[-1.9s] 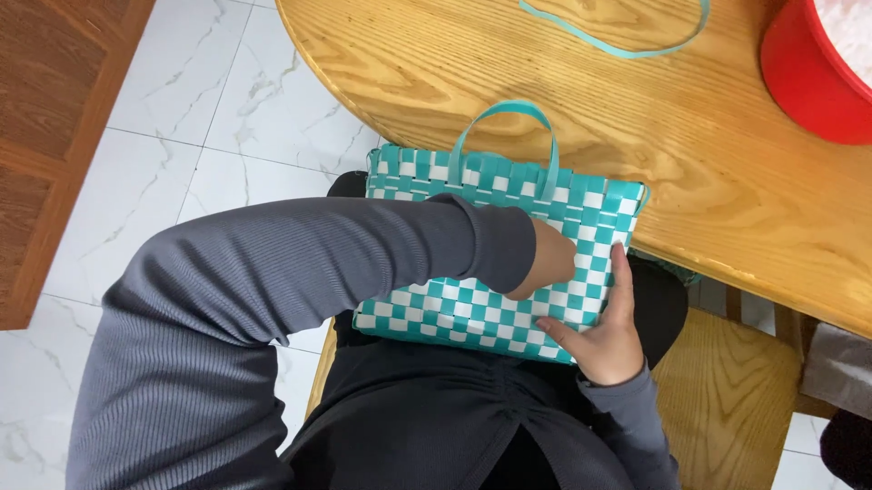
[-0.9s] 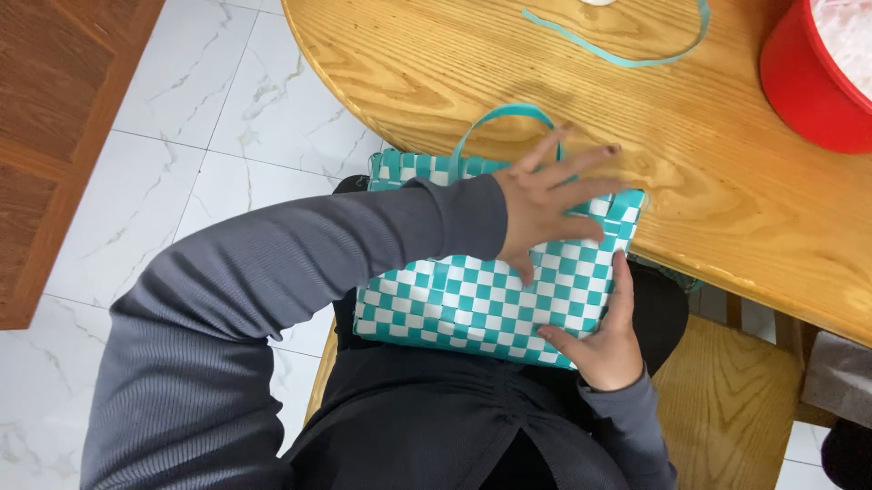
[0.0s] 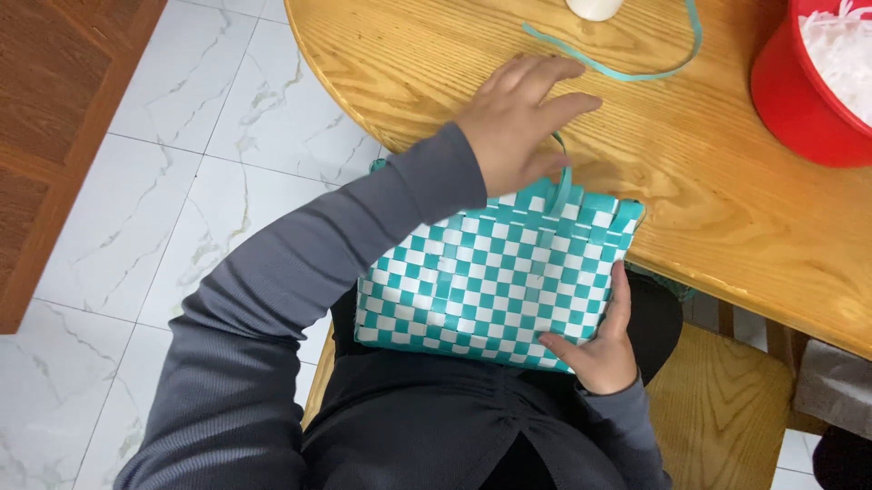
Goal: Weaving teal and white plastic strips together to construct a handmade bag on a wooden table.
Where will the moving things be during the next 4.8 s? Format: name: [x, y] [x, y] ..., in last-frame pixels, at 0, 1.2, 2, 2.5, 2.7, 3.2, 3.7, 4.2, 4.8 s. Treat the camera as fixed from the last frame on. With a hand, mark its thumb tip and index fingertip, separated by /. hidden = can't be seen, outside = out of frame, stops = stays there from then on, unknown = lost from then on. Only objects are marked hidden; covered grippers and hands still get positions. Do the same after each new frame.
teal and white woven bag: [495, 267] [495, 267] [501, 270] [528, 276] [519, 274] stops
left hand: [568, 159]/[594, 101] [574, 161]/[550, 170] [450, 250]/[444, 186] [472, 335]/[487, 243] [480, 317]/[490, 249] [476, 303]/[446, 282] [465, 278]/[462, 273] [508, 186]/[504, 170] [508, 180]/[498, 179]
right hand: [544, 337]/[620, 266] [538, 338]/[625, 267] [555, 343]/[629, 275] [572, 361]/[652, 290] [576, 349]/[647, 286] [459, 312]/[504, 244] [464, 311]/[504, 249] [471, 319]/[467, 284] [469, 320]/[465, 285]

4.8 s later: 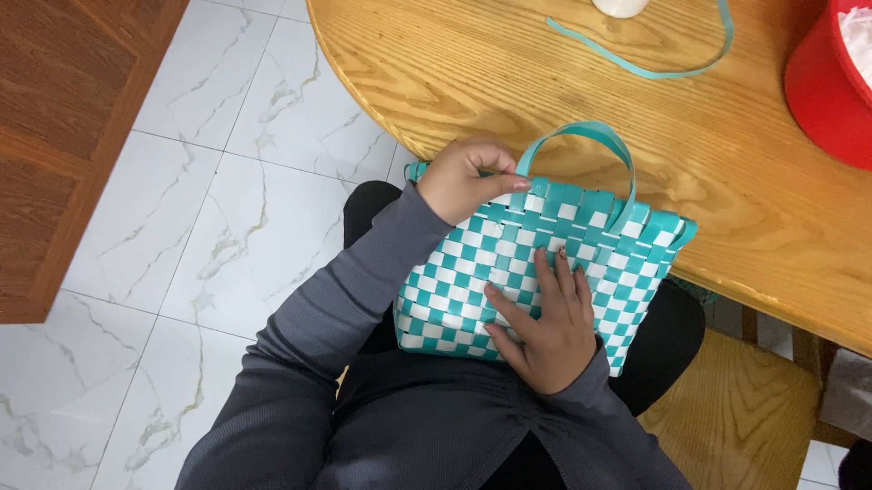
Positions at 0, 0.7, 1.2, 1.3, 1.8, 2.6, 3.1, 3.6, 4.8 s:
left hand: [529, 183]/[518, 181] [532, 173]/[518, 182] [530, 168]/[513, 187] [529, 168]/[513, 187] [505, 186]/[523, 182] [495, 285]/[507, 257] [496, 279]/[505, 261] [494, 273]/[496, 263] [499, 268]/[493, 247]
right hand: [487, 322]/[484, 287] [490, 321]/[484, 291] [488, 320]/[483, 291] [489, 320]/[483, 291] [488, 321]/[485, 290] [482, 316]/[525, 259] stops

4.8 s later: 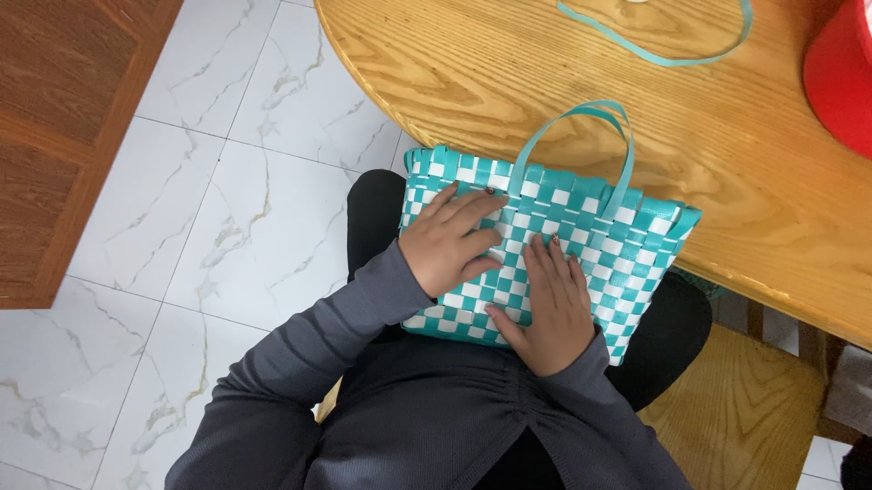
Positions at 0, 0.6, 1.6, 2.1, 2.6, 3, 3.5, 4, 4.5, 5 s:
left hand: [503, 261]/[498, 239] [493, 293]/[493, 267] [489, 276]/[493, 265] [469, 294]/[469, 301] [489, 288]/[484, 299] [480, 287]/[480, 287] [494, 270]/[479, 278] [488, 247]/[485, 257] [486, 265]/[470, 272] [485, 261]/[480, 263]
right hand: [485, 305]/[525, 247] [482, 310]/[529, 246] [493, 288]/[503, 261] [496, 275]/[499, 305] [493, 271]/[492, 298] [477, 301]/[511, 272] [499, 326]/[488, 197] [502, 319]/[491, 203] [491, 317]/[483, 209] [490, 315]/[482, 208]

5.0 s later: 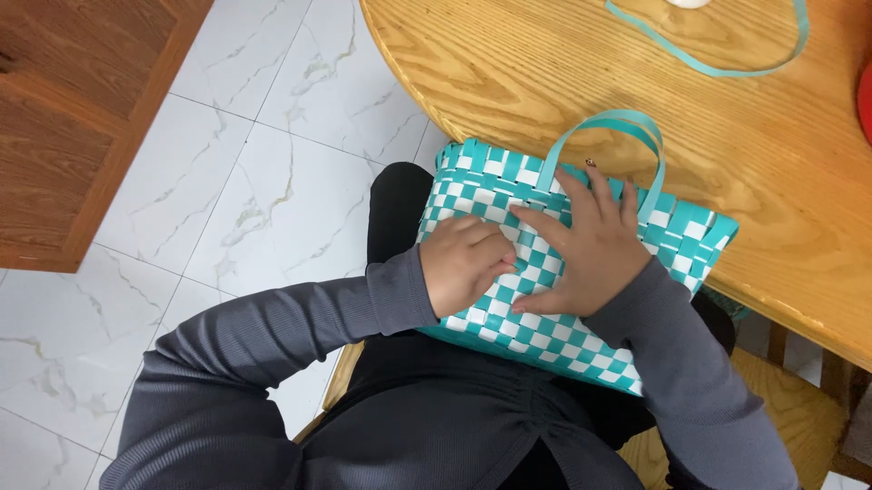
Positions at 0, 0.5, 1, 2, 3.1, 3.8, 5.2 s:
left hand: [514, 262]/[508, 264] [511, 267]/[502, 269] [509, 257]/[505, 263] [508, 260]/[501, 266] [501, 275]/[491, 275] [504, 265]/[497, 263] [502, 264]/[495, 270]
right hand: [514, 317]/[515, 208] [513, 318]/[514, 212] [512, 318]/[514, 210] [511, 315]/[512, 212] [477, 317]/[519, 279] [481, 318]/[521, 278] [480, 331]/[513, 271]

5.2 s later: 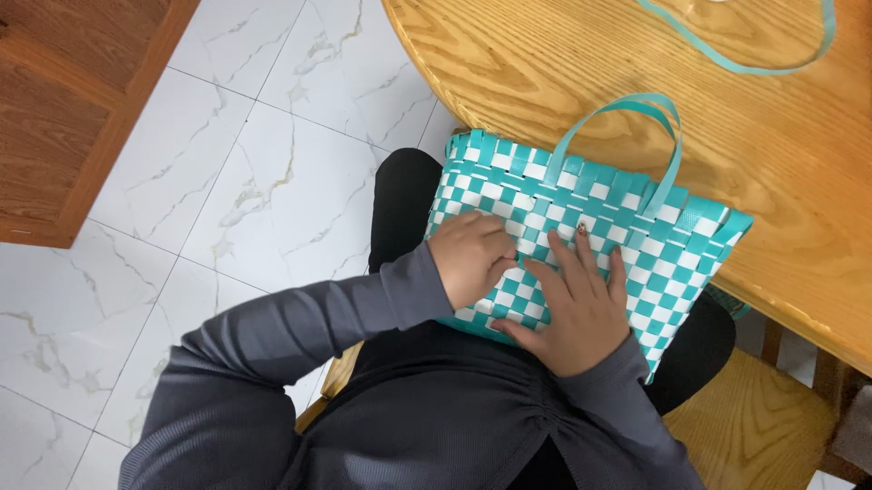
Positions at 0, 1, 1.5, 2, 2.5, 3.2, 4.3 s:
left hand: [514, 256]/[507, 261] [464, 229]/[445, 180] [489, 281]/[436, 186] [519, 262]/[532, 199] [527, 256]/[538, 242] [532, 262]/[549, 228] [570, 177]/[562, 163]
right hand: [489, 322]/[526, 263] [497, 315]/[512, 263] [499, 320]/[511, 266] [494, 319]/[551, 246] stops

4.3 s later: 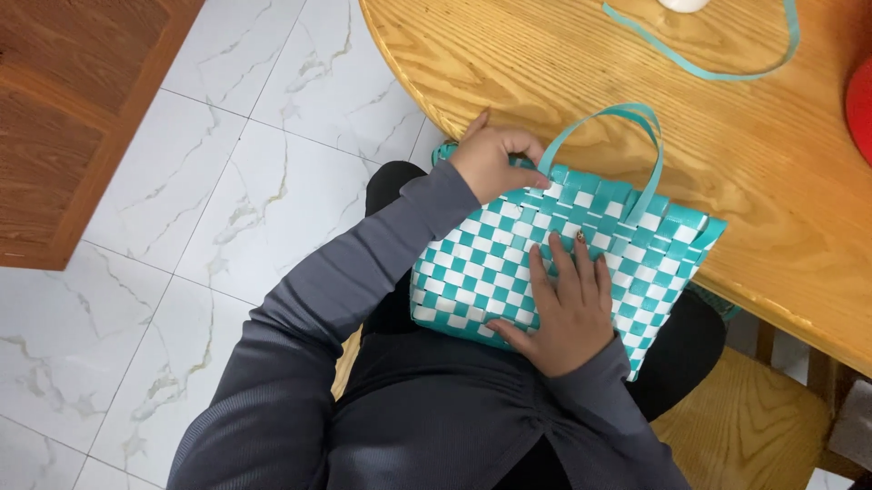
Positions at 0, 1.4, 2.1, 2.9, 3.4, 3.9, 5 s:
teal and white woven bag: [556, 260] [556, 266] [550, 269] [534, 275] [525, 285] [475, 256] [555, 289]
left hand: [550, 182]/[542, 169] [537, 177]/[549, 125] [461, 171]/[448, 128] [460, 281]/[418, 174] [381, 219]/[366, 169] [331, 211]/[347, 187] [425, 199]/[409, 146]
right hand: [485, 315]/[532, 248] [645, 288]/[740, 240] [593, 312]/[719, 268] [667, 254]/[821, 166] [614, 171]/[601, 159] [569, 233]/[565, 228] [702, 276]/[736, 247]

